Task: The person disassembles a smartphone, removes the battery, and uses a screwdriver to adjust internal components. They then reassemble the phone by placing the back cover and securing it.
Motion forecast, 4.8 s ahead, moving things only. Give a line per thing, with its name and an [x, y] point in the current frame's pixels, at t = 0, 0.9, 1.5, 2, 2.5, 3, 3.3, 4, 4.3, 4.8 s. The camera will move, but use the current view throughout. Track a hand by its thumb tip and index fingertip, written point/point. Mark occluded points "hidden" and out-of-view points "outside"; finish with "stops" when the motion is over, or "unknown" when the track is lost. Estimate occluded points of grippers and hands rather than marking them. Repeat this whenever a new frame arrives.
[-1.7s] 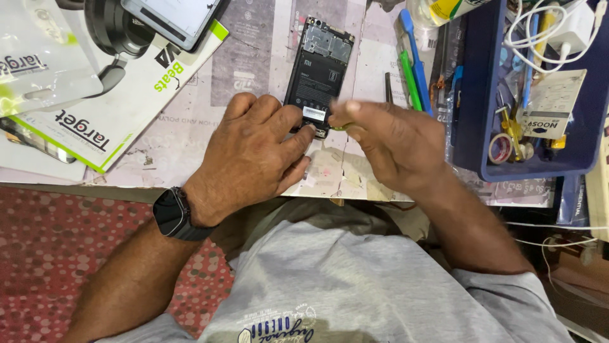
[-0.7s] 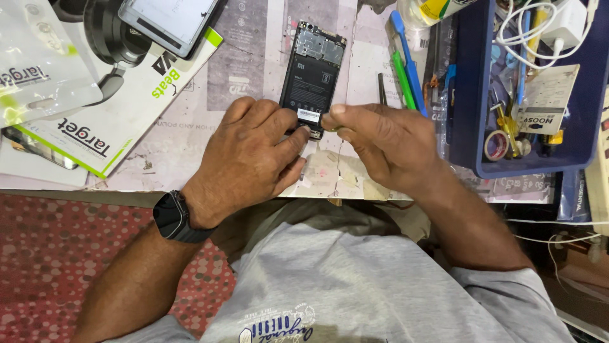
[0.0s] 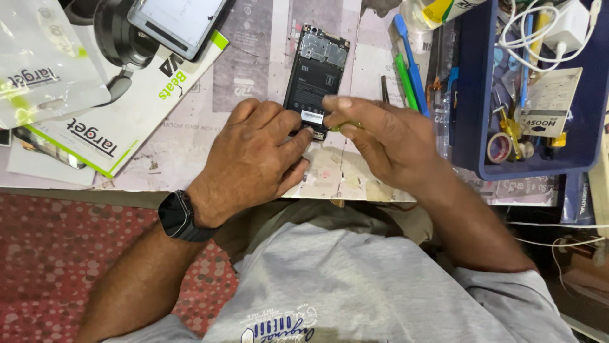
green precision screwdriver: [346, 126] [328, 135] [342, 57] [322, 24] [332, 51] [344, 80] [341, 81] [341, 98] [337, 112] [359, 112]
left hand: [305, 163]/[309, 133] [302, 167]/[303, 139] [302, 170]/[304, 141] [297, 155]/[286, 148] [269, 116]/[262, 107] [282, 127]/[275, 114] [283, 131]/[278, 122] [283, 129]/[276, 126] [282, 127]/[275, 125] [291, 138]/[284, 119]
right hand: [337, 131]/[345, 100] [334, 136]/[338, 110] [337, 57]/[347, 16] [318, 24]/outside [329, 56]/outside [352, 67]/[370, 9] [351, 69]/[365, 13] [346, 98]/[367, 52] [337, 113]/[360, 69] [361, 115]/[388, 76]

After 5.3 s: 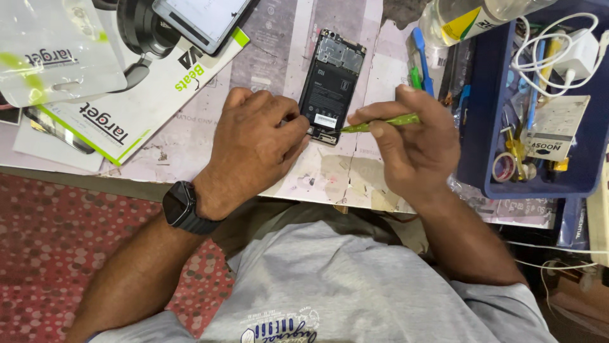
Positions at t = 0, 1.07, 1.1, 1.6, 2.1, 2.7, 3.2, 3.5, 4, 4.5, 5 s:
green precision screwdriver: [377, 124] [409, 80] [414, 79] [395, 65] [384, 78] [382, 78] [381, 78] [380, 77] [362, 79] [352, 55] [358, 59]
opened black smartphone with exposed battery: [331, 87] [364, 30] [365, 28] [361, 38] [358, 51] [362, 48] stops
left hand: [307, 138]/[301, 131] [326, 84]/[333, 56] [326, 87]/[330, 61] [325, 71]/[348, 52] [328, 64]/[350, 57] [330, 69]/[349, 60] [328, 69]/[348, 61] [329, 68]/[348, 61] [326, 70]/[346, 62] [336, 54]/[348, 43] [335, 56]/[350, 49]
right hand: [375, 124]/[405, 87] [412, 84]/[452, 38] [413, 83]/[455, 35] [399, 71]/[429, 25] [389, 80]/[415, 34] [386, 80]/[411, 36] [385, 79]/[410, 35] [385, 80]/[409, 35] [360, 93]/[386, 42] [349, 71]/[353, 31] [362, 61]/[368, 16]

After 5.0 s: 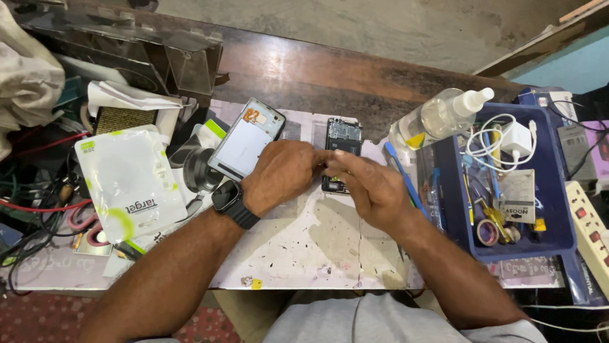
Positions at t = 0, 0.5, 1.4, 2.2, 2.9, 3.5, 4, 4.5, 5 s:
green precision screwdriver: [336, 178] [337, 179] [338, 179] [340, 181] [337, 178] [336, 179] [337, 183] [340, 179] [295, 136]
left hand: [319, 166]/[331, 159] [324, 169]/[332, 155] [321, 167]/[330, 162] [323, 171]/[330, 158] [329, 174]/[332, 157] [329, 174]/[322, 165] [325, 180]/[329, 167] [324, 174]/[323, 169] [340, 190]/[329, 195]
right hand: [339, 177]/[337, 153] [338, 182]/[337, 160] [344, 181]/[342, 161] [335, 189]/[339, 166] [338, 185]/[342, 161] [340, 182]/[342, 158] [338, 184]/[339, 162] [335, 179]/[337, 161] [299, 133]/[299, 106]

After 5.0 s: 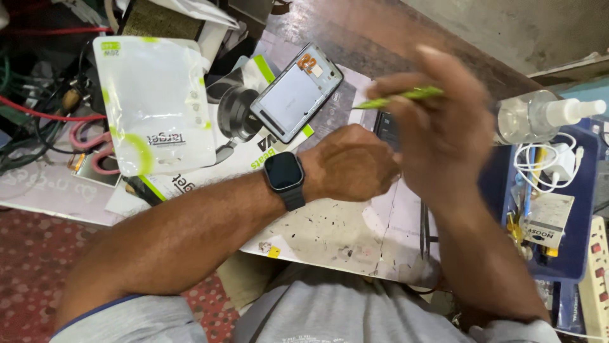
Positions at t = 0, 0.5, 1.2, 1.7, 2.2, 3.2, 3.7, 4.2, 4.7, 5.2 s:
green precision screwdriver: [400, 97] [327, 83] [356, 83] [479, 130] [475, 139] [432, 156] [455, 150] stops
left hand: [397, 172]/[381, 174] [387, 192]/[380, 178] [381, 191]/[380, 185] [398, 133]/[397, 123] [402, 138]/[403, 133] [381, 135]/[379, 132] [389, 150]/[382, 142] [391, 152]/[384, 148] stops
right hand: [400, 95]/[430, 60] [318, 85]/[325, 46] [354, 81]/[372, 43] [485, 128]/[529, 105] [477, 141]/[522, 117] [427, 160]/[464, 136] [467, 148]/[495, 131] [463, 146]/[487, 125] [466, 149]/[494, 130] [464, 146]/[491, 126]

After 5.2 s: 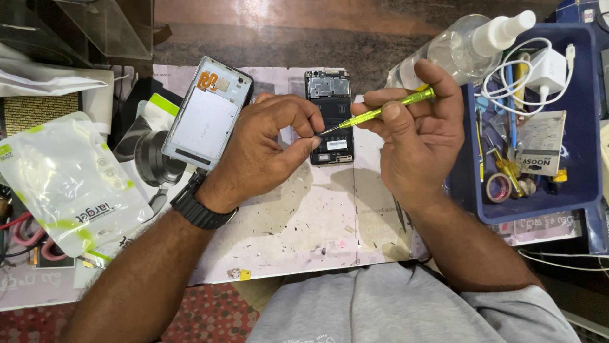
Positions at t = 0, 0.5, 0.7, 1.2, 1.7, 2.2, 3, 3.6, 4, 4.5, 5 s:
green precision screwdriver: [381, 111] [389, 118] [391, 123] [390, 124] [388, 138] [392, 142] [393, 150] [378, 156] [373, 156] [369, 154] [369, 152]
right hand: [390, 103]/[417, 66] [400, 113]/[433, 77] [402, 126]/[441, 83] [400, 127]/[435, 91] [395, 141]/[437, 114] [395, 142]/[441, 118] [397, 149]/[430, 121] [383, 155]/[402, 128] [378, 156]/[395, 132] [374, 152]/[389, 128] [373, 151]/[389, 127]

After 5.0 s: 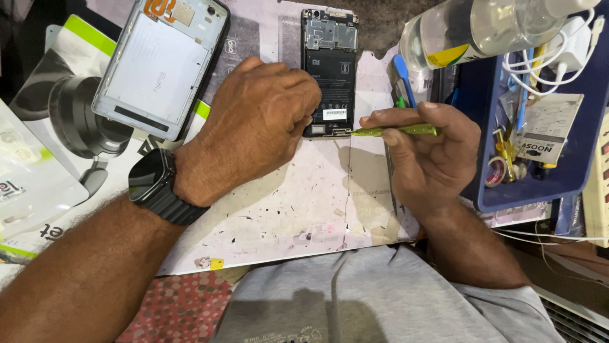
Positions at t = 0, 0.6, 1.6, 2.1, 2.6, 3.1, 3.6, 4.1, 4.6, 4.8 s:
green precision screwdriver: [388, 131] [370, 144] [357, 145] [369, 142] [360, 142] [361, 140] [355, 145] [355, 140] [396, 142] [422, 142]
left hand: [306, 108]/[299, 120] [302, 107]/[297, 119] [297, 112]/[299, 116] [298, 111]/[303, 113] [302, 113]/[305, 115] [301, 112]/[311, 112] [296, 113]/[307, 113] [297, 113]/[308, 113] [322, 117]/[310, 117] [338, 131]/[324, 125]
right hand: [390, 129]/[424, 105] [367, 146]/[401, 125] [370, 147]/[377, 131] [375, 141]/[387, 117] [368, 140]/[378, 123] [366, 139]/[380, 115] [363, 147]/[371, 127] [361, 143]/[370, 119] [389, 138]/[427, 105] [421, 141]/[506, 112]

